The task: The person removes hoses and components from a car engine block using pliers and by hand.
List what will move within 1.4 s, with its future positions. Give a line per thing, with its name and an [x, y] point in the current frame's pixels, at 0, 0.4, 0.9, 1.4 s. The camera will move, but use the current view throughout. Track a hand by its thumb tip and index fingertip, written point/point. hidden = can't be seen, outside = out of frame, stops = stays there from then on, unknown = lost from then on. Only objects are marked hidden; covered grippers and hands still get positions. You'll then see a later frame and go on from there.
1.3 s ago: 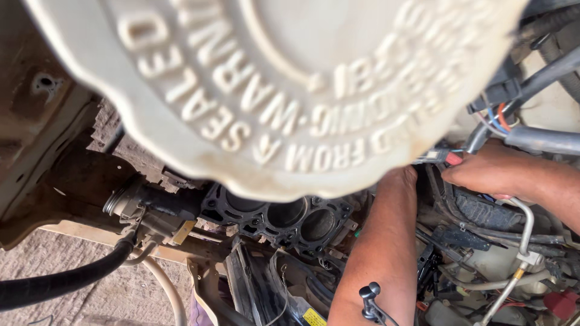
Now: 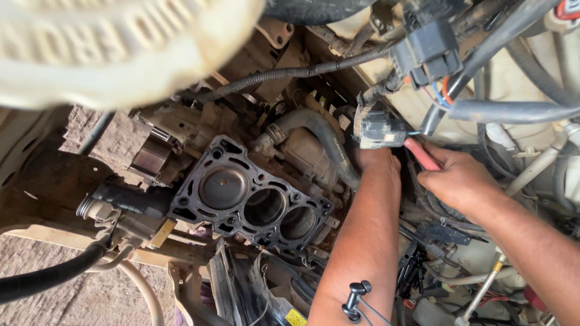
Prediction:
red-handled pliers: [419, 151] [418, 145] [417, 143] [443, 247]
right hand: [424, 178]/[418, 147] [425, 174]/[419, 145] [422, 175]/[416, 158] [449, 300]/[433, 254]

